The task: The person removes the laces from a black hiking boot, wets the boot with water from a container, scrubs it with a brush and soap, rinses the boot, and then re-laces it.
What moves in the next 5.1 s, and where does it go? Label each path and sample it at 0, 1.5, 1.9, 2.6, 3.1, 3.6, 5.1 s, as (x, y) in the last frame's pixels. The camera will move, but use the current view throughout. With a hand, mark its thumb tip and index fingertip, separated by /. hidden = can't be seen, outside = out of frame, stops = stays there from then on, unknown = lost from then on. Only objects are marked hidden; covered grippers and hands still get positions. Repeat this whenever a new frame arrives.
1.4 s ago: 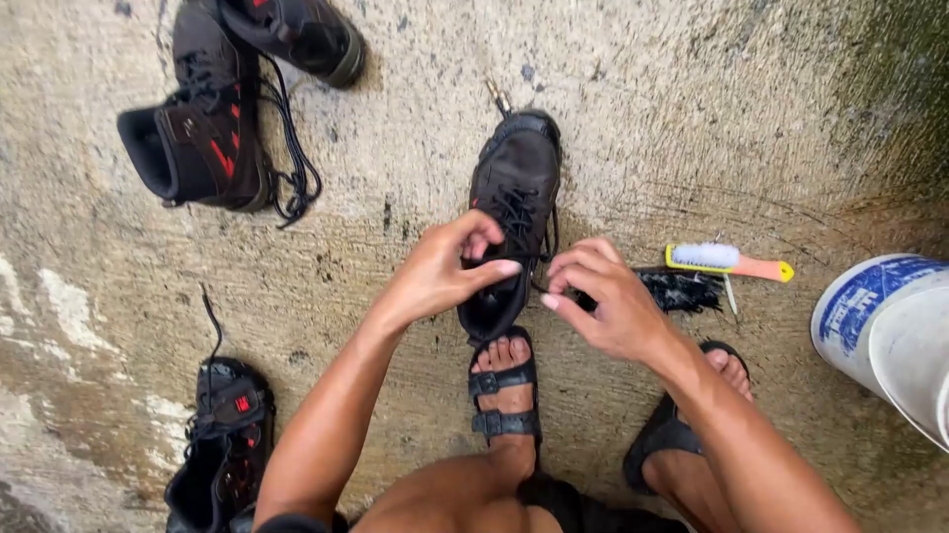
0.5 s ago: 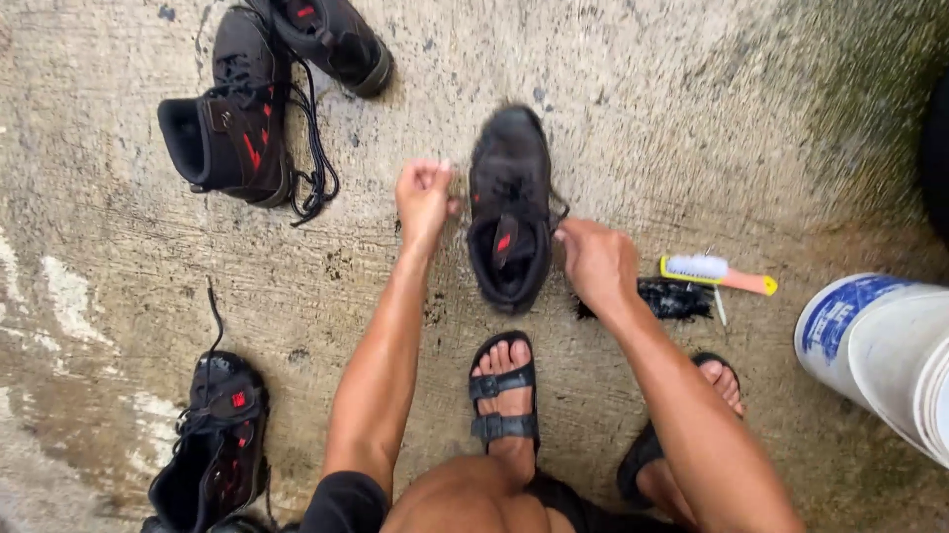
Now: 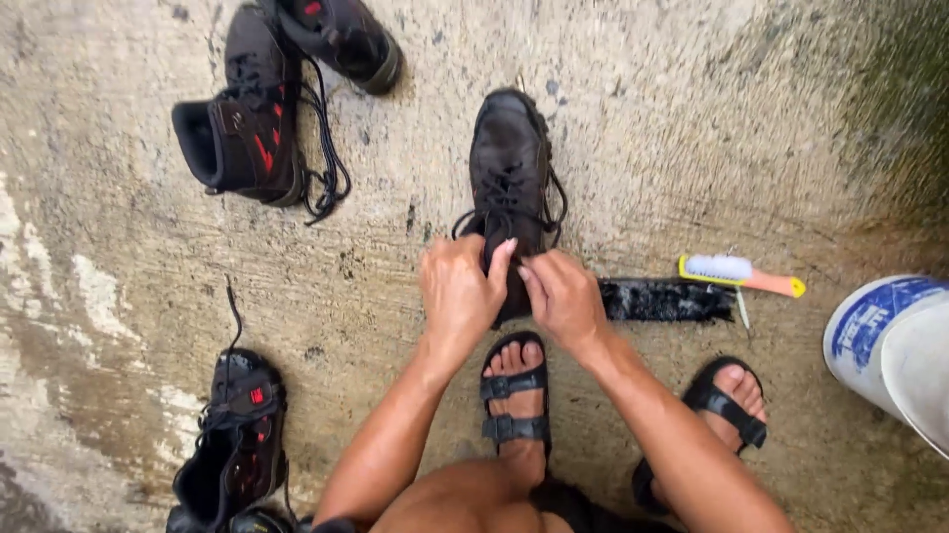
black hiking boot: (510, 195) (523, 183) (491, 225) (484, 228) (479, 241) (517, 228) (511, 230)
left hand: (511, 247)/(484, 271) (534, 238)/(526, 248) (455, 172)/(459, 185) (463, 232)/(462, 199) (389, 256)/(353, 242) (466, 276)/(461, 246) (462, 282)/(495, 238)
right hand: (524, 270)/(523, 270) (547, 246)/(552, 248) (504, 298)/(506, 285) (587, 186)/(595, 186) (469, 191)/(473, 131) (581, 290)/(591, 264) (564, 281)/(548, 257)

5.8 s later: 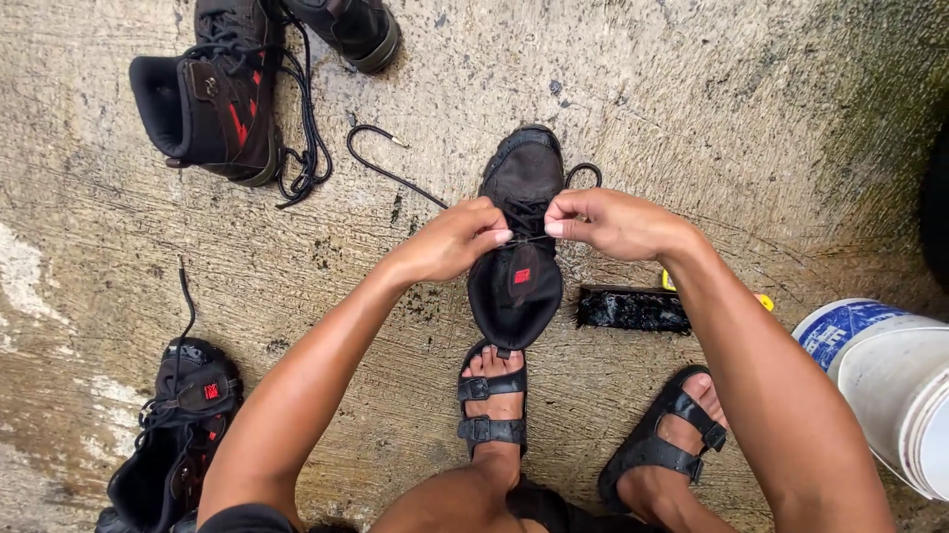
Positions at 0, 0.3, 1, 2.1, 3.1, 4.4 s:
black hiking boot: (517, 234) (516, 228) (523, 221) (520, 223) (567, 245) (566, 234)
left hand: (503, 235)/(496, 246) (493, 227)/(487, 244) (491, 239)/(482, 239) (375, 209)/(400, 218) (504, 279)/(519, 259) (493, 266)/(503, 242)
right hand: (552, 231)/(565, 244) (535, 244)/(543, 240) (565, 235)/(561, 247) (703, 226)/(645, 257) (578, 247)/(562, 271) (620, 223)/(610, 244)

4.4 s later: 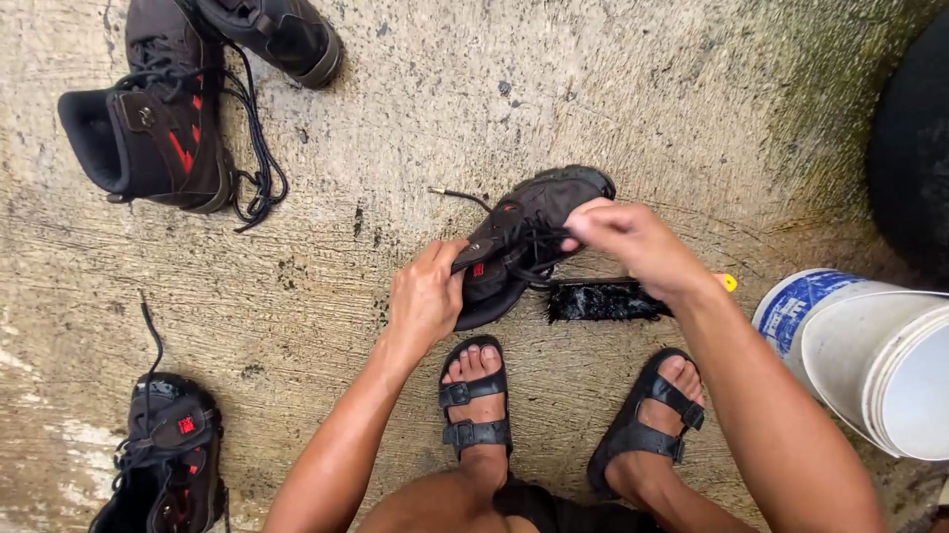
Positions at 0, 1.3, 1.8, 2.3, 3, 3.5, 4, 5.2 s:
left hand: (458, 275)/(466, 251) (475, 271)/(480, 256) (469, 277)/(476, 258) (460, 273)/(466, 257) (460, 272)/(460, 261) (460, 274)/(462, 261) (459, 279)/(462, 265) (446, 256)/(446, 252)
right hand: (573, 225)/(566, 246) (565, 245)/(572, 237) (554, 214)/(559, 219) (564, 244)/(549, 242) (532, 265)/(541, 256) (541, 257)/(546, 255) (546, 243)/(551, 231) (531, 247)/(545, 240)

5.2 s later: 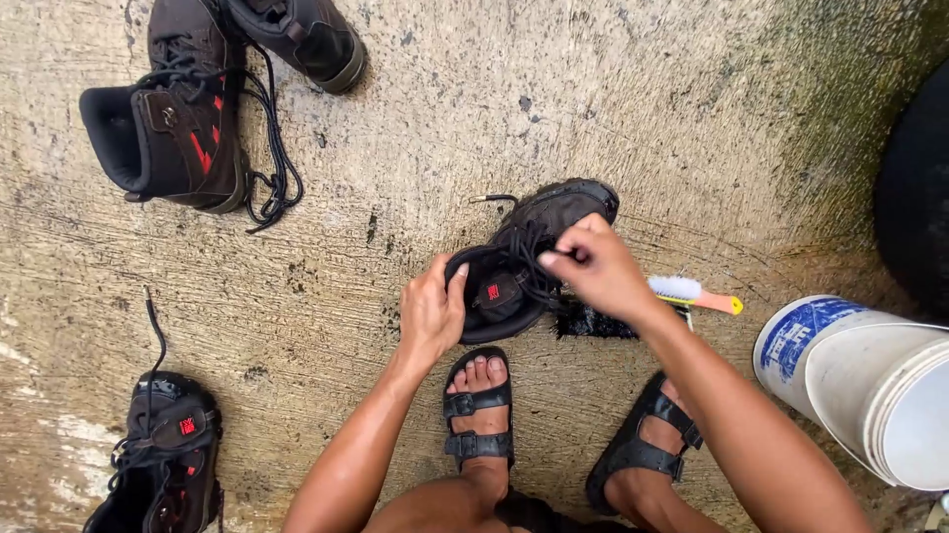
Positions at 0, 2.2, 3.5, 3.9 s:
black hiking boot: (526, 259) (546, 268) (606, 260) (653, 241)
left hand: (463, 272)/(462, 268) (532, 283)/(518, 292) (611, 219)/(597, 226) (654, 174)/(634, 208)
right hand: (547, 266)/(560, 258) outside unknown

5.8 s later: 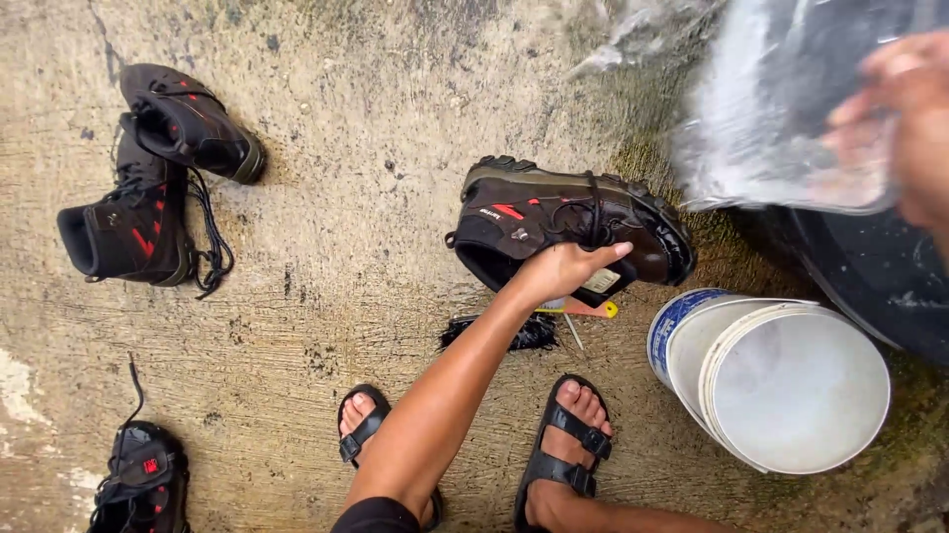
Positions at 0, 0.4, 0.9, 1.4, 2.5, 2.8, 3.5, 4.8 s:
black hiking boot: (566, 222) (554, 170) (493, 189) (517, 181) (519, 209) (505, 214) (354, 249) (366, 202)
black scrub brush: (512, 333) (512, 333) (512, 333) (512, 333) (512, 333) (512, 333) (512, 333) (725, 380)
clear plastic container: hidden (750, 60) (674, 33) (855, 139) stops
left hand: (622, 260)/(607, 264) (540, 141)/(563, 162) (419, 131)/(465, 127) (494, 116)/(485, 98) (480, 168)/(471, 141) (472, 185)/(449, 151) (309, 252)/(278, 215) (323, 159)/(314, 138)

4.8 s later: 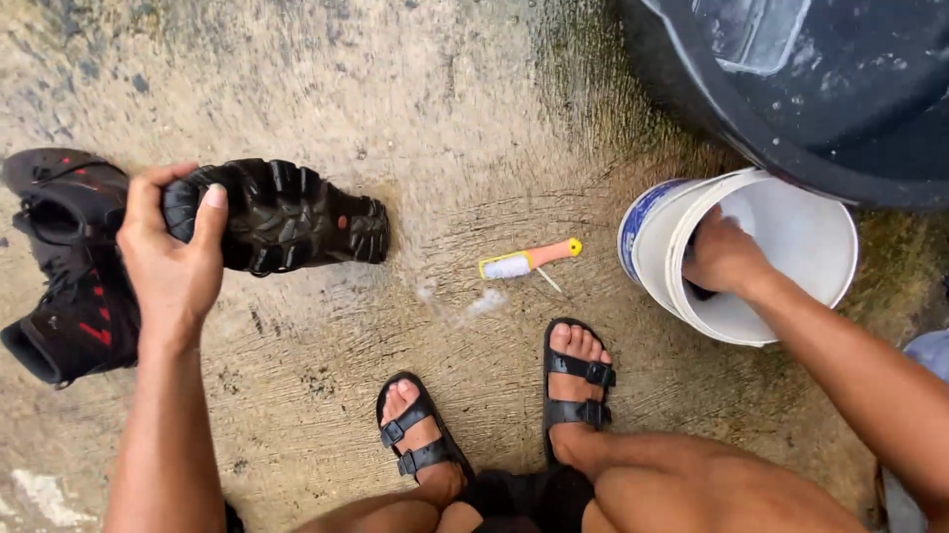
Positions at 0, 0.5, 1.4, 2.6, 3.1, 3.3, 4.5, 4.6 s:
black hiking boot: (279, 218) (244, 246) (205, 225) (238, 238) (183, 261) (217, 254) (226, 219) (240, 210)
black scrub brush: (701, 274) (751, 233) (156, 199) (208, 250) (241, 261) (208, 171) (246, 251) (261, 186)
left hand: (212, 188)/(195, 169) (160, 218)/(193, 190) (117, 204)/(205, 171) (171, 203)/(221, 133) (134, 217)/(159, 225) (160, 225)/(183, 232) (112, 182)/(173, 156) (140, 164)/(181, 144)
right hand: (673, 272)/(698, 223) (741, 280)/(788, 229) (199, 241)/(172, 172) (221, 264)/(193, 201) (248, 270)/(246, 211) (235, 223)/(237, 164) (260, 269)/(246, 213) (275, 229)/(275, 169)

